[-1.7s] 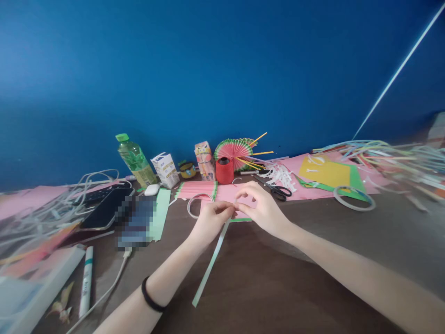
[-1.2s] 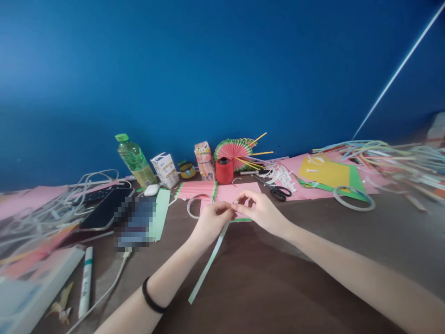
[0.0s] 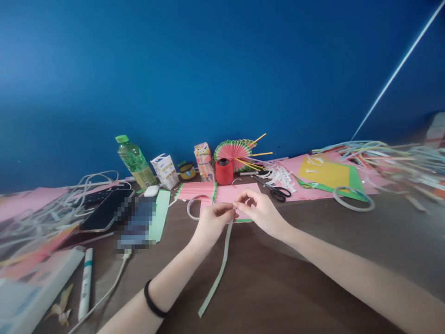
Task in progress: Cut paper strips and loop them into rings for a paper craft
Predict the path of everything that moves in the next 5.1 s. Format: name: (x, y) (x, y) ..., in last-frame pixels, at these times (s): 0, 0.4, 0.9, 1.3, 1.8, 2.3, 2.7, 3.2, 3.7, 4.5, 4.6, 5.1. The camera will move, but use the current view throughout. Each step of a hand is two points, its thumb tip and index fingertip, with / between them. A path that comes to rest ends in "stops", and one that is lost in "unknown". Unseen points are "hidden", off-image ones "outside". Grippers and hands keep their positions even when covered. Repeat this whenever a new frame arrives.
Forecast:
light green paper strip: (224, 263) (221, 264) (230, 215) (230, 212) (231, 211) (230, 208) (232, 208) (232, 204) (231, 202) (238, 208) stops
left hand: (236, 212)/(240, 211) (236, 213)/(240, 212) (235, 213)/(234, 217) (233, 212)/(234, 214) (230, 215)/(236, 215) (230, 212)/(235, 210) (232, 211)/(237, 212) (232, 209)/(234, 207) (230, 205)/(232, 205) (237, 212)/(241, 212) stops
right hand: (237, 204)/(238, 205) (235, 203)/(236, 201) (239, 204)/(238, 204) (235, 210)/(231, 212) (233, 211)/(231, 216) (235, 208)/(231, 210) (236, 208)/(232, 211) (247, 190)/(242, 193) (272, 176)/(268, 174) (240, 211)/(238, 201) (239, 210)/(238, 202) (241, 207)/(236, 206)

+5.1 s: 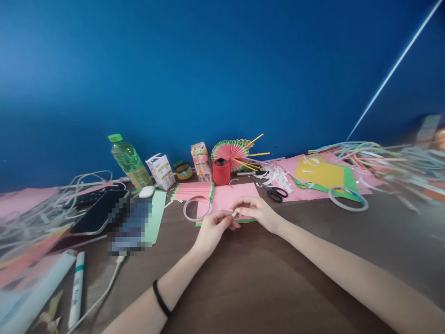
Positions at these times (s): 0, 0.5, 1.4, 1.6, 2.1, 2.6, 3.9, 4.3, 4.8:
light green paper strip: (234, 213) (232, 214) (233, 211) (234, 211) (230, 213) (226, 242) (231, 217) (230, 212) (224, 212)
left hand: (234, 217)/(237, 219) (230, 214)/(235, 217) (235, 217)/(239, 218) (234, 217)/(239, 220) (232, 215)/(235, 210) (233, 216)/(236, 213) (229, 218)/(235, 216) (227, 215)/(229, 215) (222, 212)/(226, 210)
right hand: (237, 212)/(233, 210) (241, 215)/(237, 215) (247, 196)/(248, 196) (251, 192)/(252, 190) (241, 204)/(237, 204) (236, 210)/(233, 214) (236, 214)/(231, 216) (247, 194)/(244, 195) (280, 175)/(280, 180)

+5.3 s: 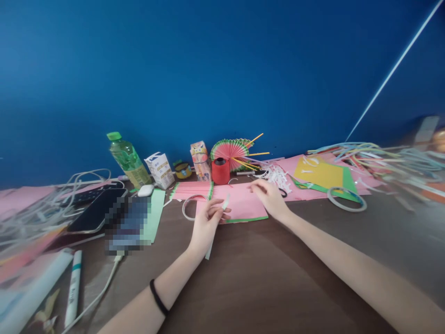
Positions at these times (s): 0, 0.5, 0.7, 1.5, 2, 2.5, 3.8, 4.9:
light green paper strip: (222, 211) (224, 222) (224, 223) (230, 213) (234, 209) (231, 203) (230, 216) (231, 208)
left hand: (224, 209)/(222, 202) (230, 214)/(228, 213) (230, 213)/(229, 215) (229, 217)/(223, 213) (231, 217)/(231, 213) (229, 212)/(229, 214) (229, 218)/(235, 215) (228, 214)/(233, 207)
right hand: (254, 187)/(248, 190) (230, 210)/(231, 212) (230, 211)/(235, 214) (232, 208)/(234, 214) (240, 202)/(241, 209) (237, 209)/(235, 208) (236, 216)/(233, 219) (275, 171)/(274, 174)

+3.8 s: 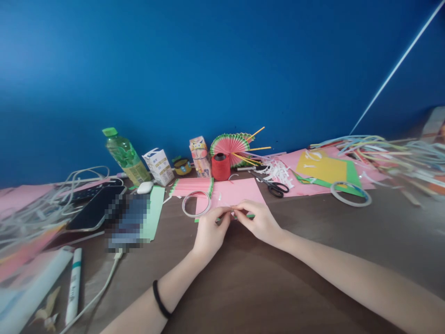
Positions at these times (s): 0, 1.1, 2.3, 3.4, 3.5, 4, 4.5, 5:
light green paper strip: (230, 212) (232, 203) (234, 210) (238, 205) (239, 204) (239, 202) (239, 209) (237, 210)
left hand: (229, 215)/(235, 211) (228, 211)/(233, 202) (228, 213)/(236, 208) (227, 209)/(229, 206) (228, 211)/(231, 208) (228, 210)/(227, 213) (235, 209)/(238, 217) (231, 210)/(236, 215)
right hand: (236, 212)/(233, 216) (278, 165)/(277, 167) (247, 208)/(240, 207) (254, 201)/(245, 201) (255, 198)/(247, 199) (259, 173)/(253, 180) (241, 208)/(242, 214) (241, 212)/(242, 220)

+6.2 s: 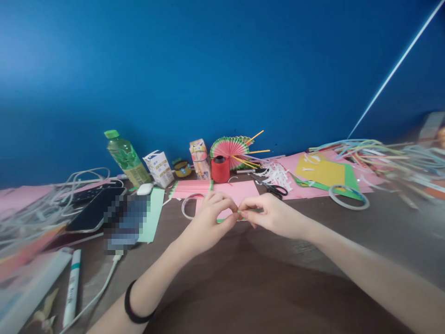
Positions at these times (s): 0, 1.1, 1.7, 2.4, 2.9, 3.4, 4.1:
light green paper strip: (238, 212) (235, 212) (242, 185) (277, 167) (280, 168) (265, 163) (232, 196)
pink paper sheet with green edge: (235, 197) (235, 197) (235, 197) (235, 197) (235, 197) (234, 205) (234, 212)
thin white tape roll: (194, 206) (194, 206) (194, 206) (193, 206) (175, 203) (168, 206) (168, 206)
left hand: (236, 215)/(238, 220) (226, 212)/(231, 217) (219, 206)/(222, 211) (196, 213)/(201, 210) (184, 208)/(188, 206) (202, 223)/(213, 212) (217, 197)/(225, 197)
right hand: (242, 215)/(241, 224) (243, 213)/(241, 221) (248, 188)/(249, 193) (287, 170)/(284, 175) (290, 170)/(287, 176) (273, 167)/(269, 171) (250, 201)/(242, 203)

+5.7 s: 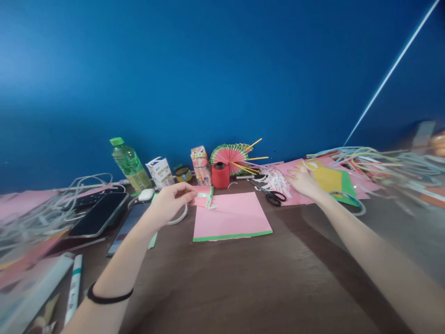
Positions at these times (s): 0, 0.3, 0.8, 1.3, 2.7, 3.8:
light green paper strip: (207, 199) (210, 200) (229, 223) (236, 212) (230, 219) (230, 232)
left hand: (196, 193)/(195, 198) (202, 195)/(201, 202) (221, 217)/(220, 224) (214, 208)/(215, 208) (201, 221)/(203, 223) (202, 234)/(199, 234)
right hand: (286, 175)/(283, 179) (267, 179)/(260, 180) (240, 220)/(226, 234) (248, 209)/(245, 217) (259, 217)/(260, 218) (260, 230)/(262, 231)

